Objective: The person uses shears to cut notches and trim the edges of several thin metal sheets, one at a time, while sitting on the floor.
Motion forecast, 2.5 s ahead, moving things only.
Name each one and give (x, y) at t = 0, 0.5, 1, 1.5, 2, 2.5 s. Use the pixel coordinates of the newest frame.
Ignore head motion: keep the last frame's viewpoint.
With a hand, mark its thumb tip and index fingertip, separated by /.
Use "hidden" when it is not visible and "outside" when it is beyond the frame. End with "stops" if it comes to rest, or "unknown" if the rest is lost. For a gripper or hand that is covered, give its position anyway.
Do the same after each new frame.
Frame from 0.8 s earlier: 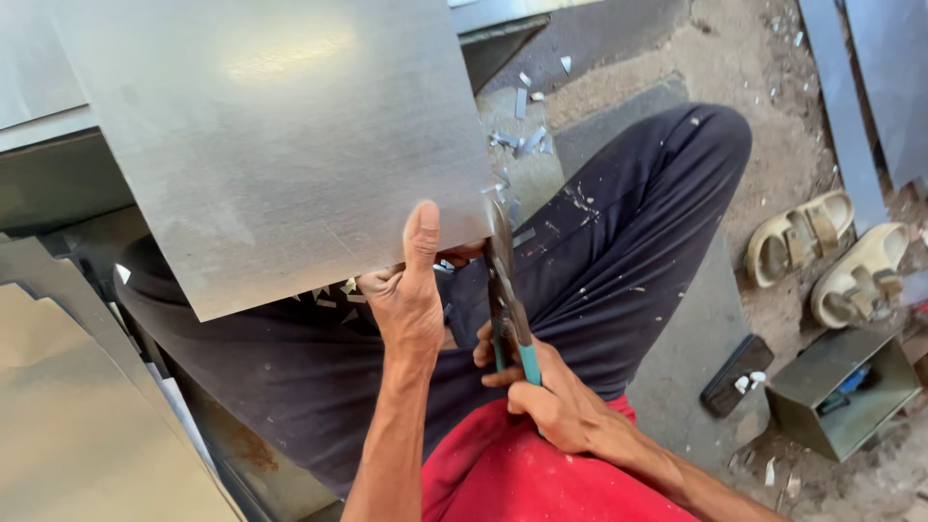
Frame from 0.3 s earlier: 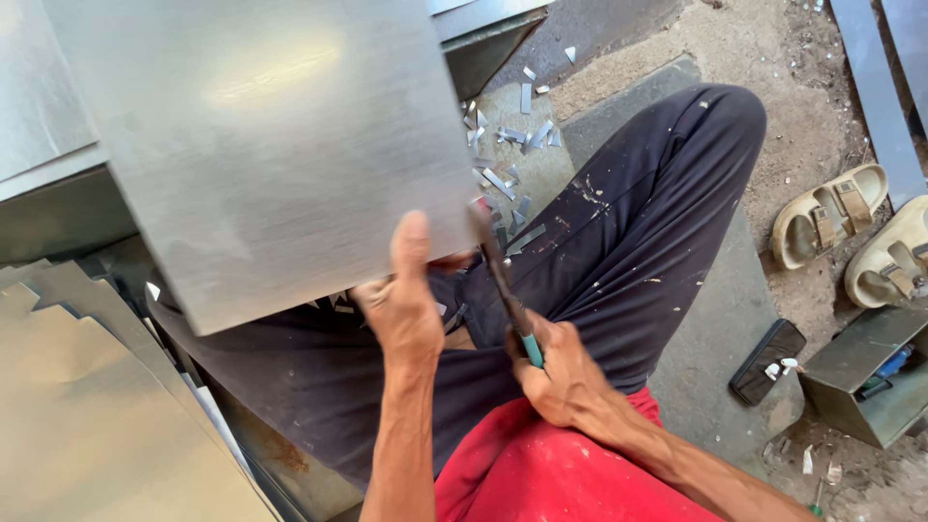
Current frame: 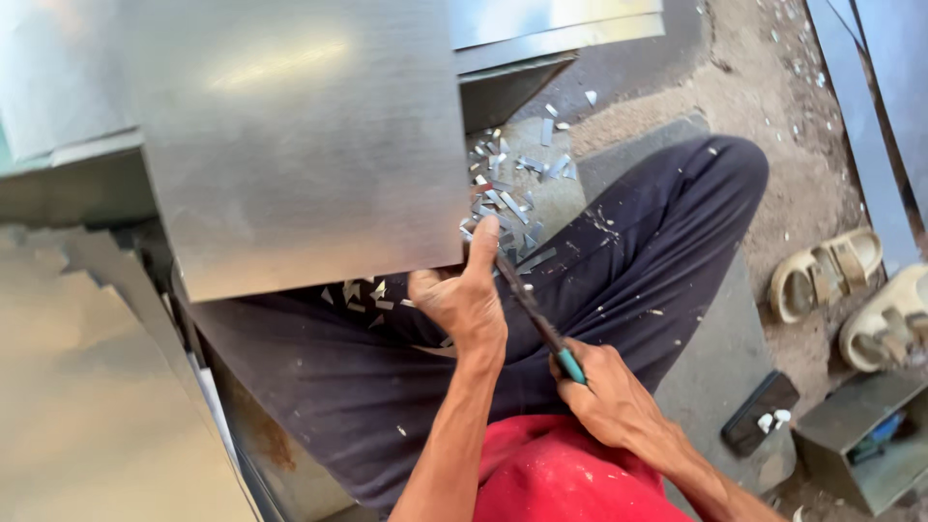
large silver metal sheet: (297, 109) (315, 117) (441, 109) (387, 131) (220, 191) (228, 199)
teal-handled metal shears: (538, 319) (596, 297) (576, 296) (544, 301) (456, 309) (454, 290)
left hand: (483, 221)/(463, 219) (410, 254)/(416, 234) (566, 210)/(558, 200) (517, 212)/(510, 203) (323, 315)/(286, 279) (336, 320)/(304, 287)
right hand: (569, 380)/(568, 372) (591, 383)/(571, 364) (570, 379)/(548, 359) (542, 391)/(520, 375) (520, 366)/(491, 349) (511, 324)/(513, 311)

